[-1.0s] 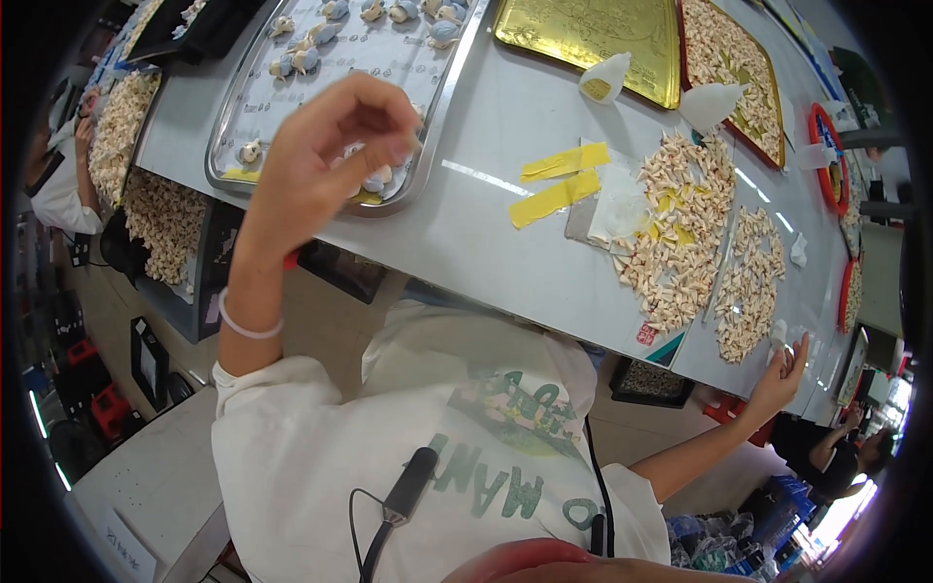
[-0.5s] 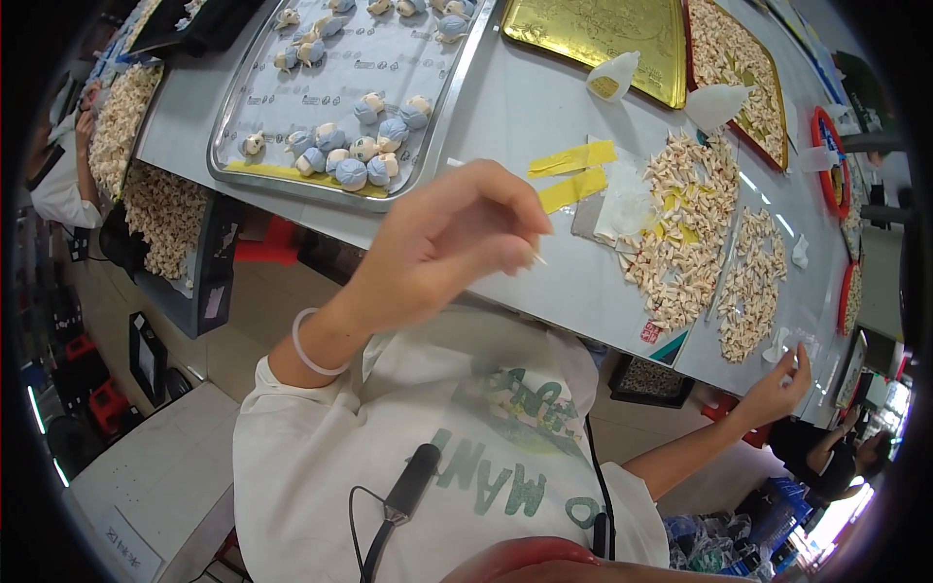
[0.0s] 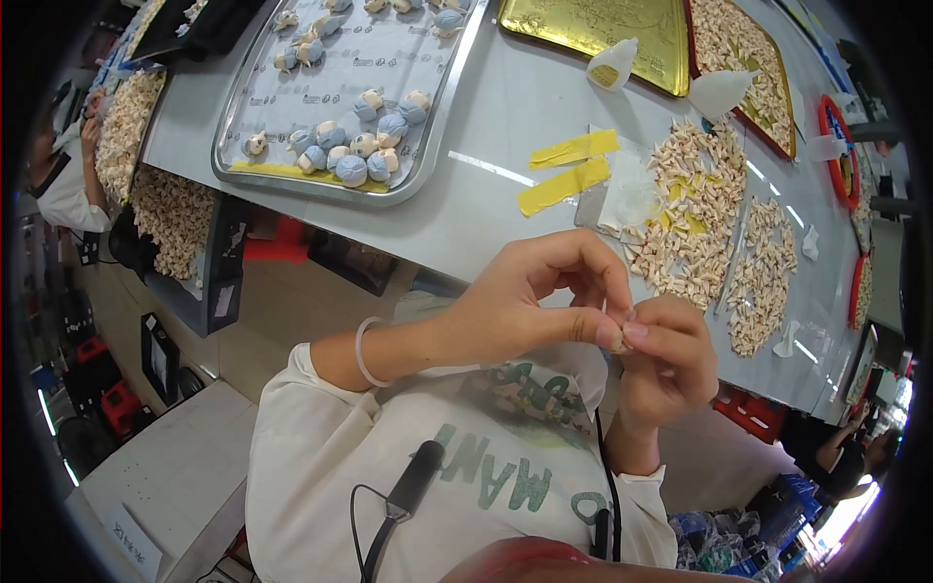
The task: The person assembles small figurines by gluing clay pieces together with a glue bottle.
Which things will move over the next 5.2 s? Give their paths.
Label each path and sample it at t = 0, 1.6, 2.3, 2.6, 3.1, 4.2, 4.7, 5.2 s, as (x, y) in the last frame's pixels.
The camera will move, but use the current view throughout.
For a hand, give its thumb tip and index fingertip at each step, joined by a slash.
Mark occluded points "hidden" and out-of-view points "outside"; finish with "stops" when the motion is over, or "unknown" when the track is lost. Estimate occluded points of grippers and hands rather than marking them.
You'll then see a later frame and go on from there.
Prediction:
blue and cream clay figurine: (620, 338) (593, 245) (601, 251) (595, 263) (598, 278) (330, 33) (340, 42) (350, 51)
small cream clay piece: hidden (662, 198) (634, 244) (617, 271) (618, 284) hidden hidden hidden
left hand: (610, 344)/(617, 306) (603, 252)/(598, 208) (606, 253)/(608, 218) (594, 288)/(601, 230) (593, 308)/(603, 247) (336, 43)/(348, 24) outside (378, 29)/(394, 7)
right hand: (618, 335)/(640, 324) (666, 196)/(675, 183) (661, 242)/(679, 233) (604, 274)/(633, 267) (603, 285)/(636, 277) (650, 294)/(663, 280) (682, 307)/(690, 297) (773, 200)/(783, 180)

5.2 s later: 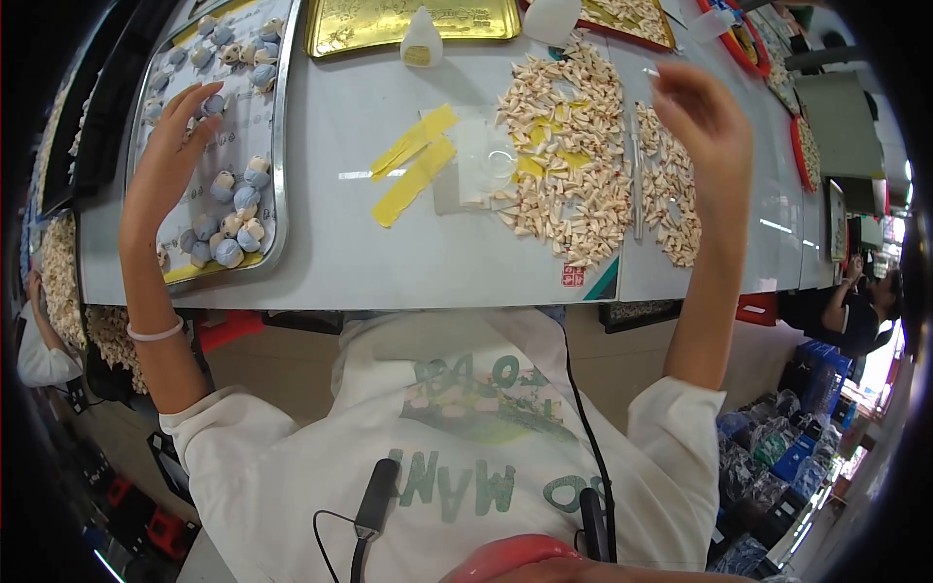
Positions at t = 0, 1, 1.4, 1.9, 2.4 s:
translucent white glue bottle: (551, 17) (634, 138) (622, 140) (609, 147) (615, 146)
left hand: (212, 115)/(220, 85) (234, 228)/(232, 168) (266, 227)/(254, 171) (273, 220)/(272, 172) (272, 218)/(272, 173)
right hand: (659, 104)/(663, 78) (639, 152)/(625, 107) (619, 146)/(621, 109) (602, 137)/(622, 119) (618, 136)/(628, 124)

